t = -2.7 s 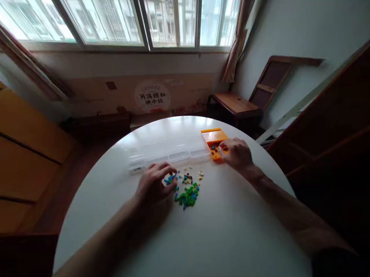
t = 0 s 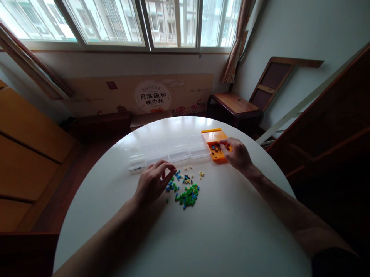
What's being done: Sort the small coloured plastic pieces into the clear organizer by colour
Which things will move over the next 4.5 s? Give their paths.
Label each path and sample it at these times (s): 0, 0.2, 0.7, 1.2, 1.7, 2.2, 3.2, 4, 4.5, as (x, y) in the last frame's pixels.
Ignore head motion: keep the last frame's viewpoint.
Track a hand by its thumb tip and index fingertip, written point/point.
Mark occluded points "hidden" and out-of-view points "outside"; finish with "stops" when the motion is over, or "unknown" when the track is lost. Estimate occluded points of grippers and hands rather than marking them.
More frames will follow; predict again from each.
left hand: (174, 170)/(174, 171) (178, 171)/(177, 172) (189, 178)/(188, 179) (183, 176)/(185, 177) (185, 182)/(189, 175) (181, 180)/(184, 178) (182, 178)/(179, 178) (187, 177)/(187, 176) (185, 176)/(188, 174)
right hand: (221, 144)/(219, 144) (212, 152)/(208, 153) (190, 180)/(191, 179) (203, 161)/(201, 163) (207, 161)/(206, 163) (193, 181)/(191, 182) (211, 153)/(211, 154) (190, 183)/(189, 177) (199, 166)/(197, 166)

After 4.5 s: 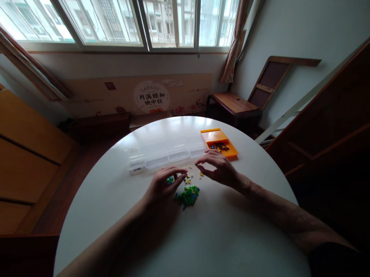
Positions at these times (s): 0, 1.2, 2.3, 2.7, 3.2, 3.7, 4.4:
left hand: (185, 176)/(188, 174) (177, 175)/(178, 175) (173, 178)/(173, 178) (174, 179)/(174, 178) (174, 177)/(174, 177) (174, 177)/(175, 178) (177, 179)/(178, 177)
right hand: (199, 166)/(197, 166) (202, 147)/(198, 144) (186, 163)/(186, 162) (191, 169)/(189, 167) (187, 176)/(187, 177) (212, 152)/(214, 153) (196, 173)/(195, 173)

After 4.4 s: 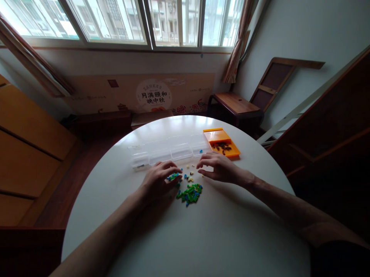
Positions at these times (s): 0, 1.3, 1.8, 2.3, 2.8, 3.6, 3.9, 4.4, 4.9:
left hand: (181, 176)/(181, 175) (187, 175)/(187, 176) (188, 175)/(190, 175) (179, 169)/(180, 169) (178, 168)/(179, 168) (177, 168)/(177, 169) (177, 169)/(179, 165) (174, 168)/(175, 166) (179, 202)/(177, 173)
right hand: (199, 171)/(198, 171) (207, 164)/(209, 165) (191, 175)/(192, 174) (219, 150)/(218, 152) (224, 147)/(221, 149) (224, 152)/(220, 152) (222, 155)/(218, 154) (221, 156)/(217, 156) (194, 209)/(192, 179)

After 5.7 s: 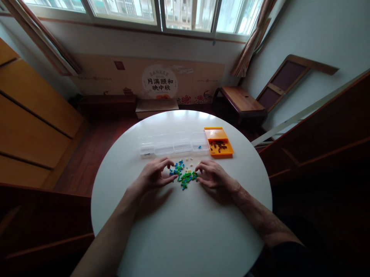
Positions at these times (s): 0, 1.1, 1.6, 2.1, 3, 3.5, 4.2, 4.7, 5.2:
small blue plastic piece: hidden (196, 170) (202, 141) (197, 142) stops
left hand: (176, 176)/(174, 169) (184, 180)/(183, 174) (173, 172)/(177, 167) (171, 173)/(174, 171) (170, 171)/(171, 172) (175, 163)/(173, 165) (181, 164)/(182, 165) (171, 168)/(173, 167) (177, 167)/(178, 167)
right hand: (199, 179)/(197, 173) (199, 171)/(197, 170) (204, 144)/(203, 143) (195, 180)/(194, 179) (200, 155)/(199, 157) (194, 158)/(192, 156) (191, 160)/(192, 160) (202, 149)/(201, 150) (191, 162)/(189, 162)

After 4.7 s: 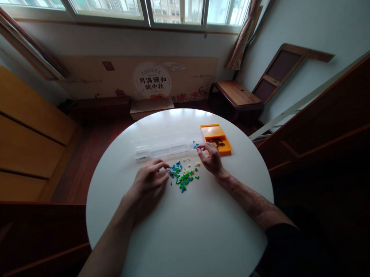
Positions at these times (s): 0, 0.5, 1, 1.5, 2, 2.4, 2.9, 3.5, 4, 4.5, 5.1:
left hand: (167, 172)/(169, 170) (174, 170)/(175, 170) (177, 169)/(179, 171) (167, 174)/(168, 172) (172, 166)/(172, 167) (181, 171)/(181, 170) (176, 168)/(177, 167) (171, 169)/(173, 167) (173, 171)/(175, 170) (175, 172)/(176, 171) (177, 170)/(176, 169)
right hand: (198, 149)/(197, 150) (188, 164)/(186, 163) (185, 166)/(185, 167) (199, 148)/(199, 147) (184, 169)/(184, 166) (183, 172)/(183, 170) (198, 148)/(198, 147) (198, 152)/(196, 151) (196, 155)/(194, 153) (195, 156)/(193, 156) (190, 164)/(189, 163)

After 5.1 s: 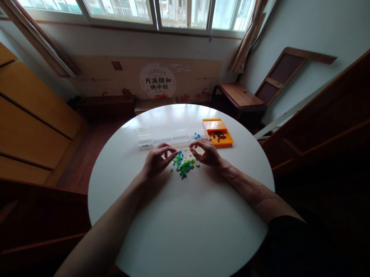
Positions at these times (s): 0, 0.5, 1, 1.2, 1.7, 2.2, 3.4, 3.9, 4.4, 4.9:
small green plastic piece: hidden hidden hidden hidden hidden hidden hidden hidden (184, 155) (175, 135)
left hand: (178, 153)/(177, 154) (185, 156)/(185, 158) (182, 178)/(187, 149) (180, 179)/(184, 150) (183, 176)/(179, 169) (187, 164)/(179, 158) (178, 139)/(177, 139) (180, 155)/(181, 155) (182, 157)/(183, 157) (174, 137)/(173, 134)
right hand: (191, 150)/(190, 149) (186, 160)/(185, 157) (199, 133)/(199, 131) (199, 138)/(199, 136) (200, 172)/(195, 171) (194, 161)/(191, 161) (193, 147)/(192, 147) (187, 163)/(188, 157) (187, 156)/(188, 154) (192, 151)/(191, 150)

